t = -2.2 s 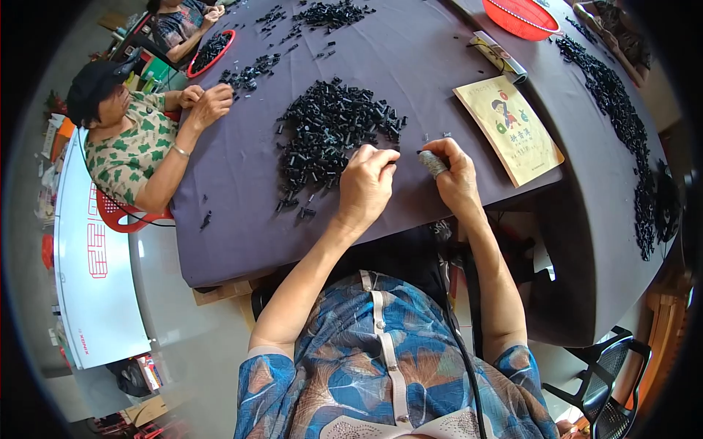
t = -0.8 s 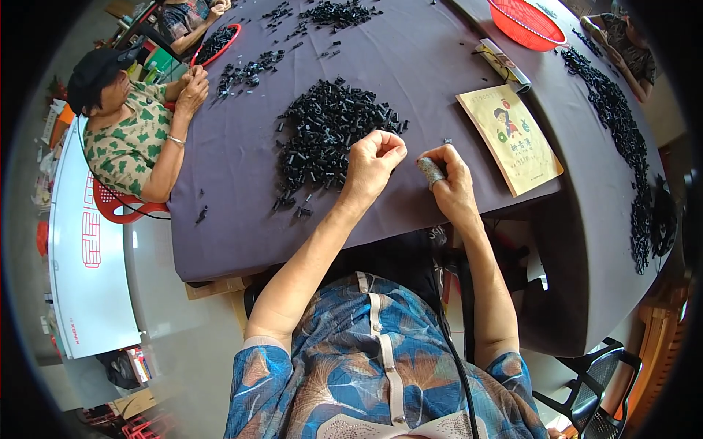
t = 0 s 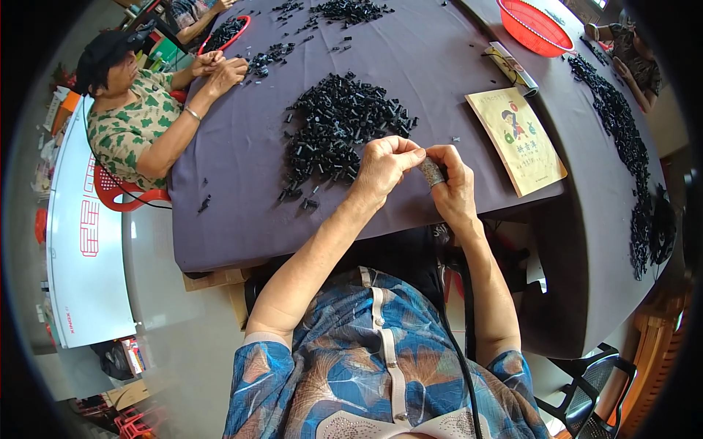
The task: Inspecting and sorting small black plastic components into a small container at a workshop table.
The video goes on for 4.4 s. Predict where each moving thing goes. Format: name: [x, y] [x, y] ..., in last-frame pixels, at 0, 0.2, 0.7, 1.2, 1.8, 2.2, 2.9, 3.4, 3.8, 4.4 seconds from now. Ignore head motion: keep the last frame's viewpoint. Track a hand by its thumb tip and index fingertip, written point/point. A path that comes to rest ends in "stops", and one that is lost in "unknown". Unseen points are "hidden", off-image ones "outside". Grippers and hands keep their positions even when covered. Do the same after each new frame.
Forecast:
handful of small black plastic components: hidden hidden hidden [407, 163] [407, 164] [430, 173] [431, 173] [433, 172] [424, 173] [401, 175]
left hand: [422, 151]/[419, 154] [409, 148]/[404, 146] [399, 163]/[402, 157] [398, 152]/[398, 148] [397, 155]/[398, 154] [395, 156]/[396, 151] [397, 158]/[397, 149] [402, 162]/[401, 152] [395, 160]/[394, 150] [389, 169]/[388, 154]
right hand: [433, 171]/[428, 154] [436, 173]/[427, 158] [435, 174]/[426, 157] [421, 177]/[417, 165] [421, 176]/[417, 163] [420, 174]/[420, 161] [418, 173]/[417, 161] [414, 171]/[413, 167] [407, 170]/[406, 162] [400, 188]/[395, 162]

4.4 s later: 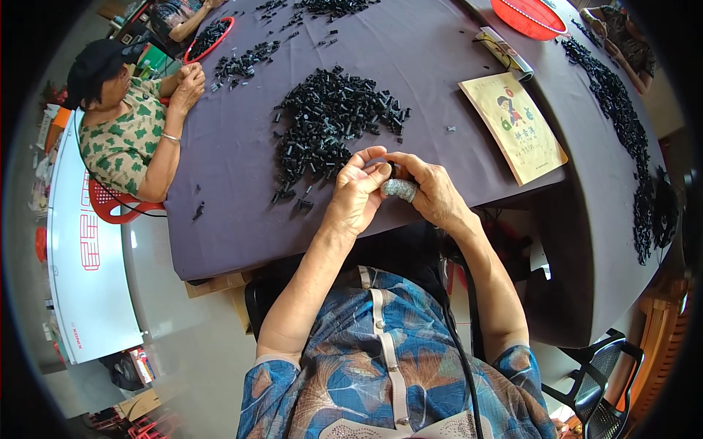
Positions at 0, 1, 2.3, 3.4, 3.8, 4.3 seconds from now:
handful of small black plastic components: [395, 170] hidden [486, 146] hidden hidden hidden
left hand: [382, 164]/[381, 149] [382, 165]/[386, 153] [435, 151]/[433, 147] [403, 145]/[399, 143] [404, 155]/[402, 153] [423, 178]/[417, 174]
right hand: [395, 184]/[388, 157] [401, 181]/[389, 158] [496, 131]/[487, 137] [449, 137]/[446, 132] [456, 132]/[452, 125] [445, 141]/[440, 143]

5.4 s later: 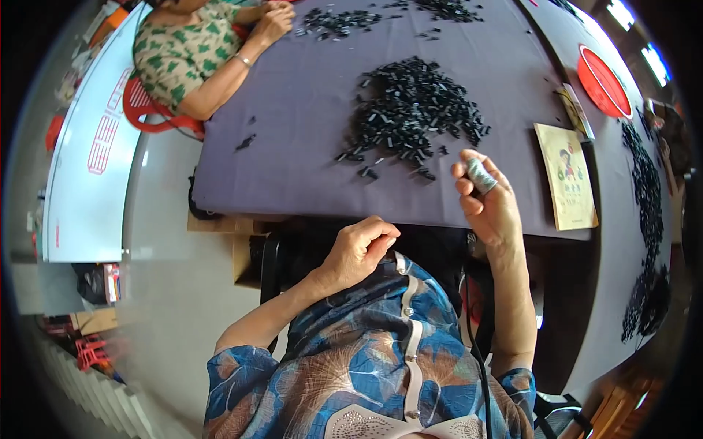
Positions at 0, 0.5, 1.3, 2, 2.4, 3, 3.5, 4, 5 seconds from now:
handful of small black plastic components: [475, 190] [304, 221] hidden hidden hidden hidden hidden hidden hidden
left hand: [393, 239]/[395, 235] [384, 254]/[387, 248] [351, 230]/[356, 220] [359, 161]/[359, 155] [358, 156]/[359, 149] [419, 198]/[427, 185] [413, 199]/[423, 184] [428, 172]/[427, 170] [427, 181]/[437, 186]
right hand: [478, 163]/[466, 153] [298, 200]/[282, 206] [358, 237]/[332, 221] [455, 218]/[440, 194] [483, 185]/[480, 170] [444, 197]/[440, 187] [441, 204]/[432, 189] [434, 208]/[429, 190] [444, 195]/[439, 186]

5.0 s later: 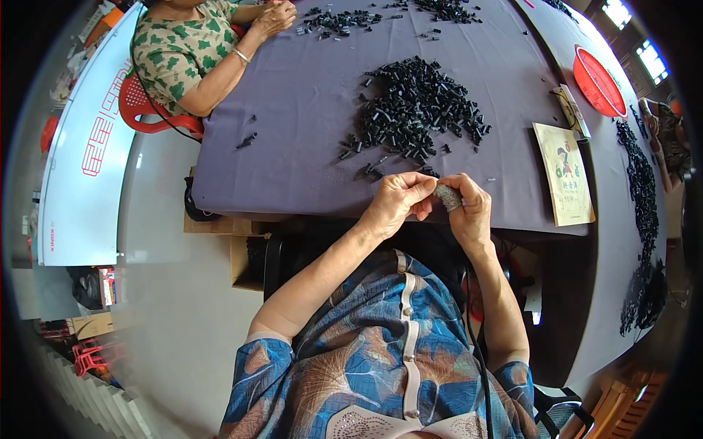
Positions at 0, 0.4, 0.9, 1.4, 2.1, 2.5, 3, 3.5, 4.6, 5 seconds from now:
small black plastic component: [446, 148] [446, 148] [446, 148] [446, 148] [446, 148] [445, 150] [434, 166] [423, 183] hidden hidden
left hand: [430, 179]/[439, 184] [424, 174]/[435, 181] [426, 172]/[438, 180] [427, 172]/[440, 177] [418, 172]/[430, 168] [413, 173]/[421, 176] [410, 166]/[415, 181] [419, 174]/[417, 181] [423, 183]/[427, 184] [423, 180]/[428, 178]
right hand: [447, 193]/[442, 184] [434, 186]/[435, 185] [434, 189]/[433, 187] [434, 185]/[434, 187] [433, 196]/[425, 175] [467, 170]/[453, 149] [452, 165]/[449, 155] [436, 206]/[428, 184] [429, 191]/[428, 188] [438, 194]/[432, 179]

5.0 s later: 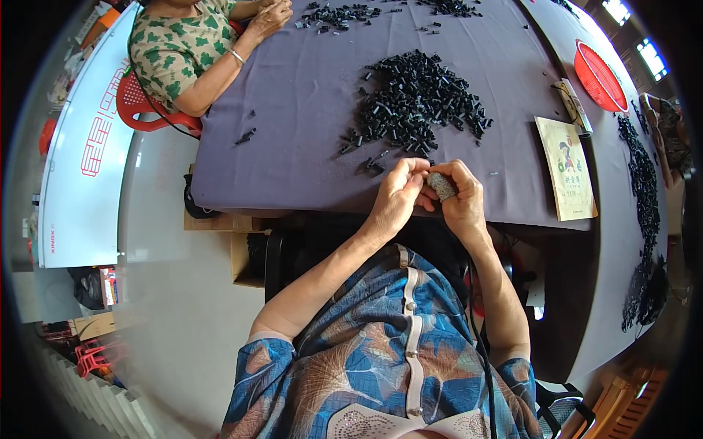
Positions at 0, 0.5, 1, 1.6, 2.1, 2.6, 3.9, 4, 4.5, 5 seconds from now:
left hand: [424, 174]/[430, 172] [428, 167]/[439, 176] [424, 164]/[437, 171] [429, 169]/[440, 175] [349, 148]/[360, 153] [351, 155]/[345, 153] [346, 157]/[345, 151] [345, 159]/[345, 151] [344, 159]/[345, 149] [356, 159]/[353, 161]
right hand: [440, 187]/[434, 172] [438, 189]/[434, 165] [431, 187]/[434, 157] [445, 192]/[437, 157] [429, 185]/[420, 162] [404, 169]/[390, 156] [398, 160]/[398, 155] [406, 162]/[402, 154] stops

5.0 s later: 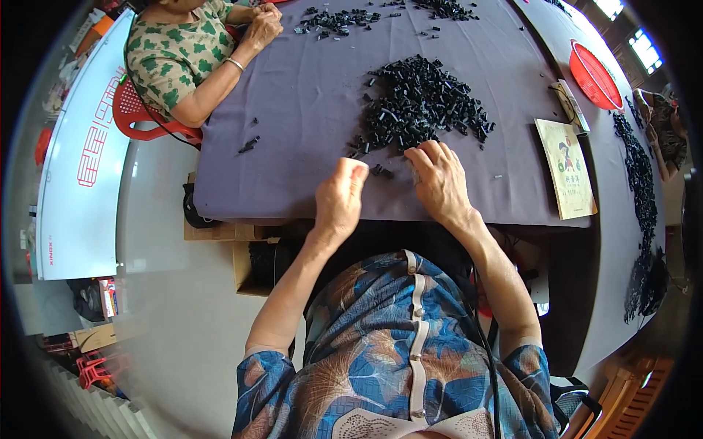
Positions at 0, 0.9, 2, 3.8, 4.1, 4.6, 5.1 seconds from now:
left hand: [363, 166]/[360, 168] [419, 170]/[412, 185] [426, 170]/[429, 186] [422, 177]/[424, 180] [273, 211]/[272, 213] [249, 252]/[246, 245] [319, 174]/[327, 159]
right hand: [415, 168]/[408, 156] [438, 200]/[430, 181] [423, 192]/[424, 171] [421, 195]/[422, 171] [420, 195]/[420, 177] [426, 196]/[416, 178] [433, 203]/[417, 180]

